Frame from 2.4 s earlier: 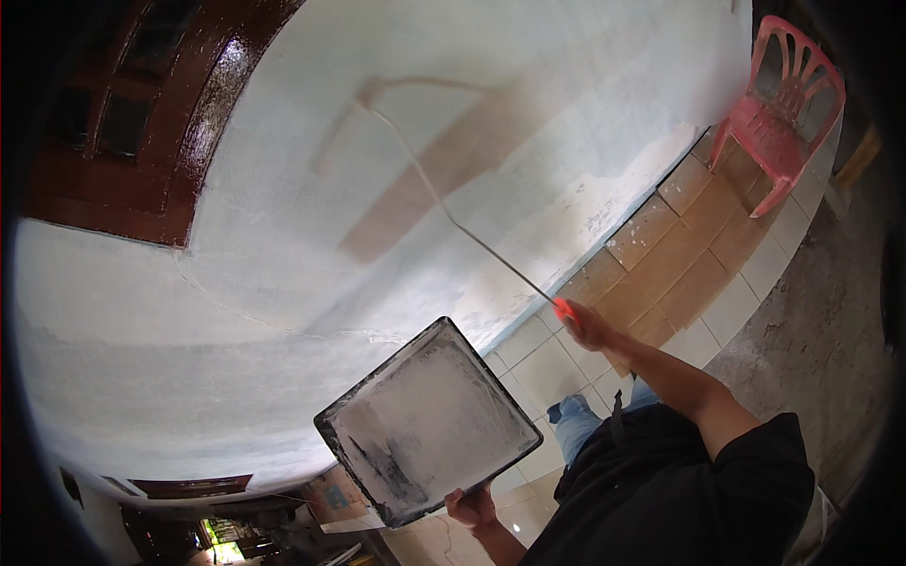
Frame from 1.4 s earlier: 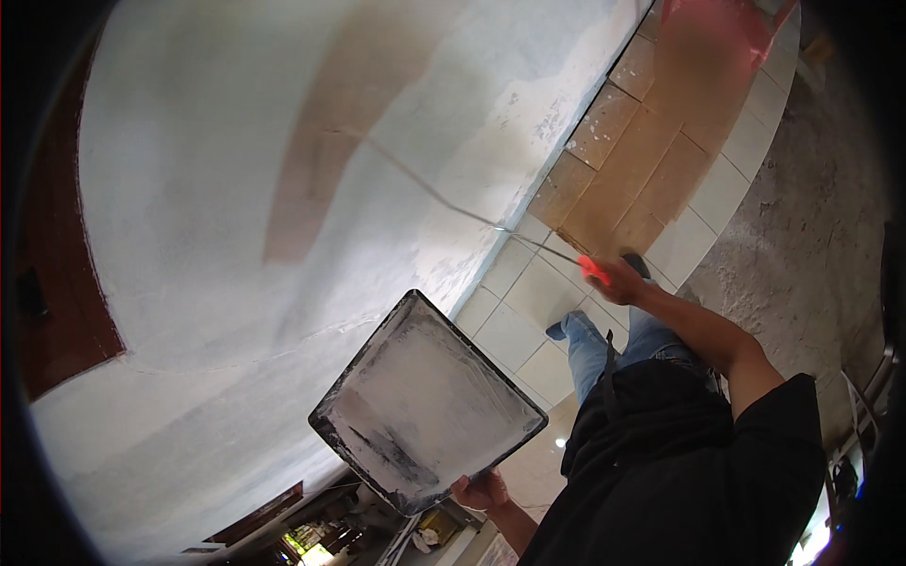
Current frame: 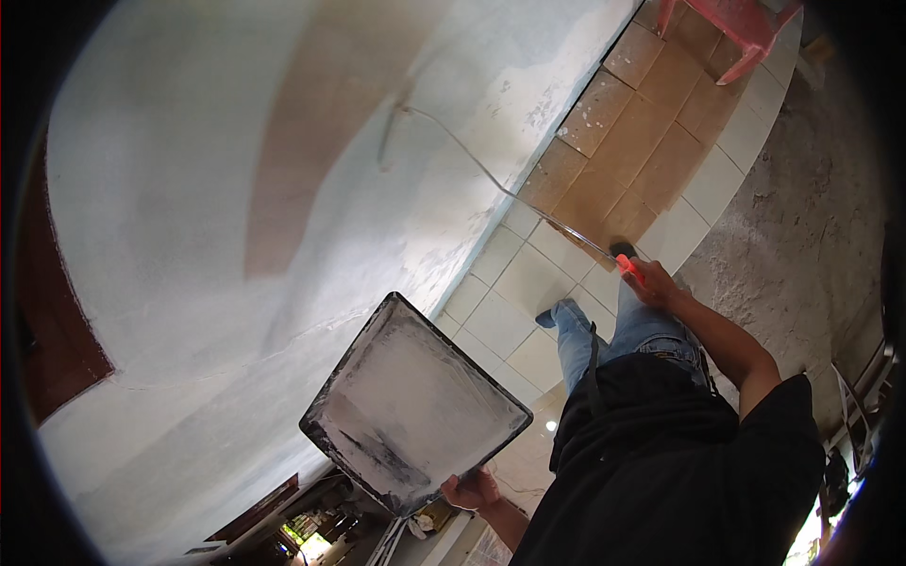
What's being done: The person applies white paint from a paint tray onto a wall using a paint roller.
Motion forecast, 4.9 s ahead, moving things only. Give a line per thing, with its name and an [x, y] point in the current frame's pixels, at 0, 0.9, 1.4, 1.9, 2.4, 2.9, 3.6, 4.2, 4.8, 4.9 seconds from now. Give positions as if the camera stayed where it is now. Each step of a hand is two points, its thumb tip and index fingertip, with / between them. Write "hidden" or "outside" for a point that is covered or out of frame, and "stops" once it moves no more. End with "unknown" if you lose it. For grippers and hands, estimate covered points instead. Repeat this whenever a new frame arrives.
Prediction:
black paint tray: [411, 406] [416, 402] [417, 395] [422, 387] stops
paint roller with orange handle: [515, 198] [471, 190] [507, 183] [586, 212] [519, 266] [500, 407] [482, 403] [489, 393] [523, 380] [523, 381]
left hand: [452, 480]/[435, 449] [453, 478]/[437, 443] [453, 474]/[438, 440] [464, 456]/[451, 427] [462, 444]/[456, 414] [469, 436]/[467, 405] [471, 440]/[471, 411] [471, 441]/[468, 411] [464, 439]/[458, 408] [463, 438]/[458, 408]
right hand: [624, 275]/[624, 263] [603, 273]/[601, 265] [622, 277]/[620, 268] [665, 296]/[668, 296] [696, 382]/[700, 375] [632, 440]/[641, 409] [622, 429]/[627, 398] [645, 418]/[648, 382] [685, 403]/[691, 363] [686, 402]/[691, 364]

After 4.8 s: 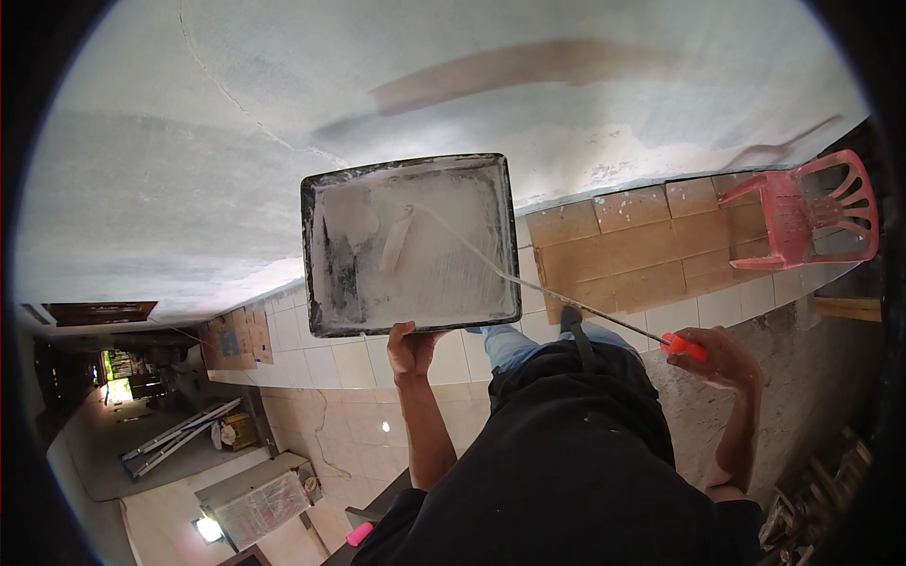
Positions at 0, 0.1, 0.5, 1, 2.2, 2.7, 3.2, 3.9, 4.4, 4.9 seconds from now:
black paint tray: [411, 246] [410, 246] [407, 245] [408, 260] stops
paint roller with orange handle: [535, 287] [533, 289] [530, 274] [621, 234] [600, 215] [605, 212] [589, 181] [587, 195] [588, 192] [582, 185]
left hand: [411, 325]/[419, 297] [410, 324]/[418, 297] [401, 320]/[405, 292] [395, 327]/[397, 297] [394, 330]/[398, 301] [390, 332]/[395, 303] [390, 335]/[395, 307] [385, 337]/[388, 309] stops
right hand: [669, 362]/[675, 341] [669, 362]/[673, 344] [661, 366]/[665, 356] [657, 326]/[651, 343] [629, 306]/[619, 320] [632, 311]/[625, 320] [627, 313]/[624, 320] [615, 312]/[615, 321] [620, 301]/[614, 306] [611, 289]/[607, 291]

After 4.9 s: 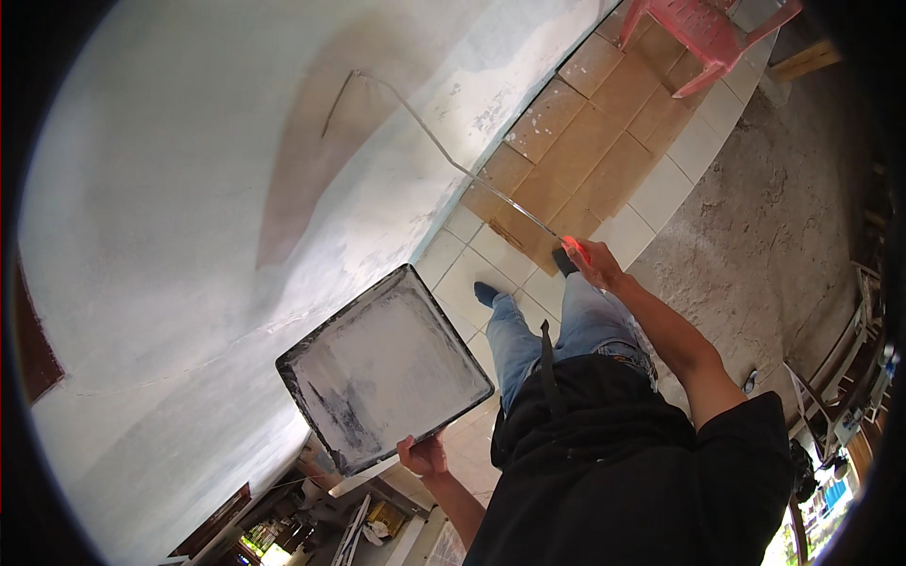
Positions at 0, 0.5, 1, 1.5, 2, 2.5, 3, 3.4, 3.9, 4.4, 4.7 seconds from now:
paint roller with orange handle: [469, 174] [447, 166] [438, 173] [479, 182] [486, 175] [477, 164] [475, 165] [438, 157] [431, 160] [465, 165] [430, 136]
right hand: [565, 252]/[565, 249] [550, 246]/[552, 243] [545, 261]/[549, 272] [564, 262]/[569, 269] [581, 266]/[588, 275] [570, 259]/[575, 260] [561, 230]/[567, 243] [543, 215]/[551, 229] [537, 230]/[542, 243] [547, 239]/[553, 255] [535, 214]/[545, 234]

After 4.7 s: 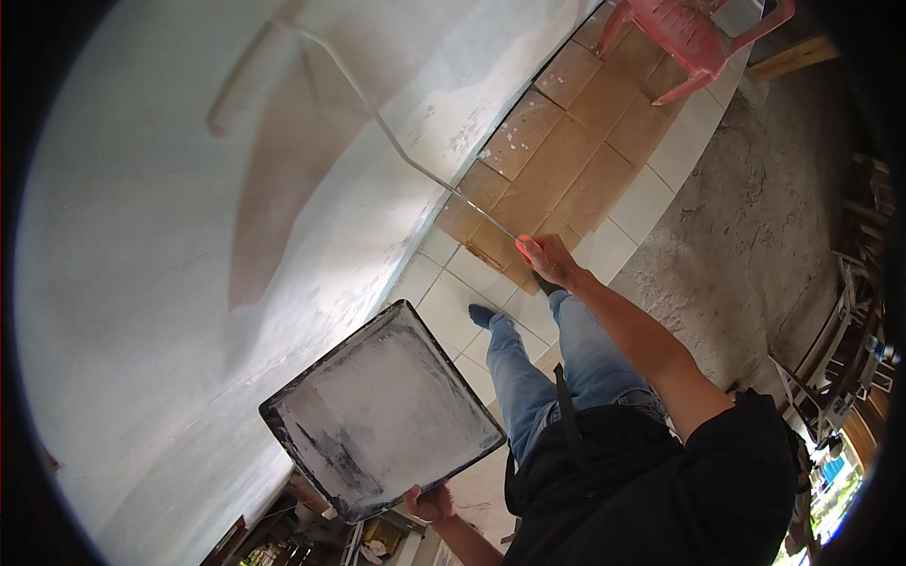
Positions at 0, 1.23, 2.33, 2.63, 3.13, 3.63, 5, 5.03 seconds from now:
paint roller with orange handle: [411, 161] [446, 182] [489, 191] [489, 189] [502, 227] [509, 252] [546, 255] [547, 258]
left hand: [415, 490]/[399, 462] [414, 489]/[398, 463] [417, 487]/[402, 462] [419, 487]/[403, 459] [420, 480]/[403, 452] [423, 471]/[407, 444] [422, 462]/[412, 433] [422, 463]/[411, 433]
right hand: [524, 242]/[534, 261] [547, 266]/[555, 283] [570, 269]/[579, 288] [570, 264]/[580, 287] [594, 328]/[598, 338] [595, 345]/[590, 351] [646, 326]/[629, 333] [649, 327]/[631, 336]

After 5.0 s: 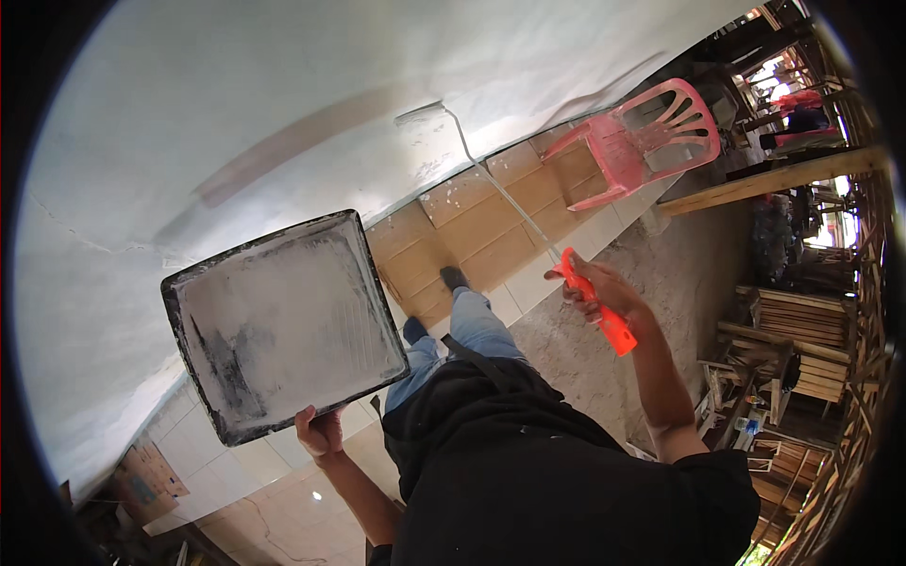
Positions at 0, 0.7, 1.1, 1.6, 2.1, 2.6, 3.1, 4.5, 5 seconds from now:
paint roller with orange handle: [510, 198] [497, 193] [495, 201] [500, 174] [495, 193] [496, 185] [497, 178] [588, 149] [594, 170]
right hand: [573, 251]/[551, 280] [559, 249]/[546, 283] [560, 261]/[548, 290] [572, 228]/[560, 260] [561, 240]/[548, 270] unknown

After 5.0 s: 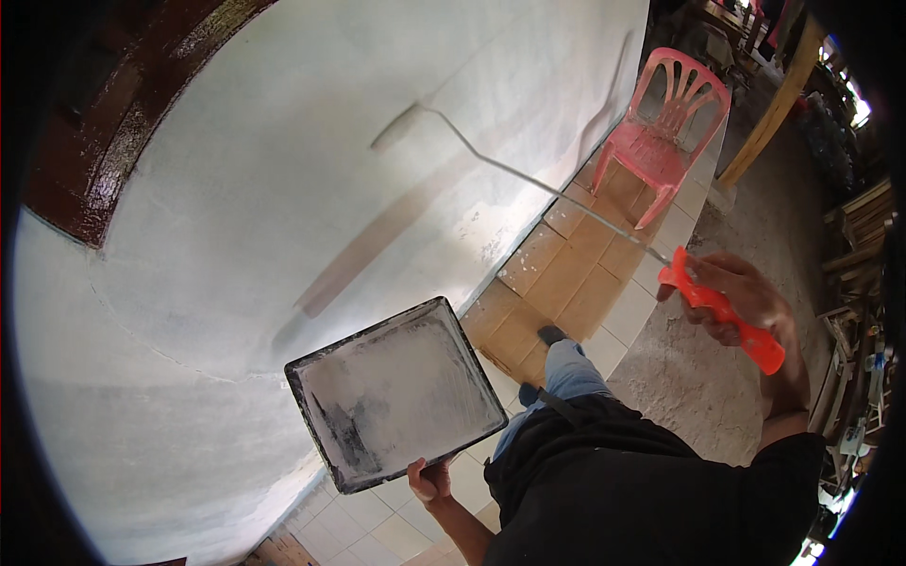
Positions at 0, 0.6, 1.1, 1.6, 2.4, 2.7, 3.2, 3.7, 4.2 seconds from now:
paint roller with orange handle: [545, 187] [541, 184] [483, 294] [487, 332] [489, 390] [505, 360] [478, 371] [451, 378] [453, 380]
right hand: [690, 255]/[674, 298] [670, 279]/[655, 310] [630, 382]/[628, 384] [620, 383]/[624, 372] [632, 398]/[635, 379] [659, 368]/[660, 352] [619, 375]/[621, 361] [583, 385]/[589, 371] [588, 389]/[602, 378]

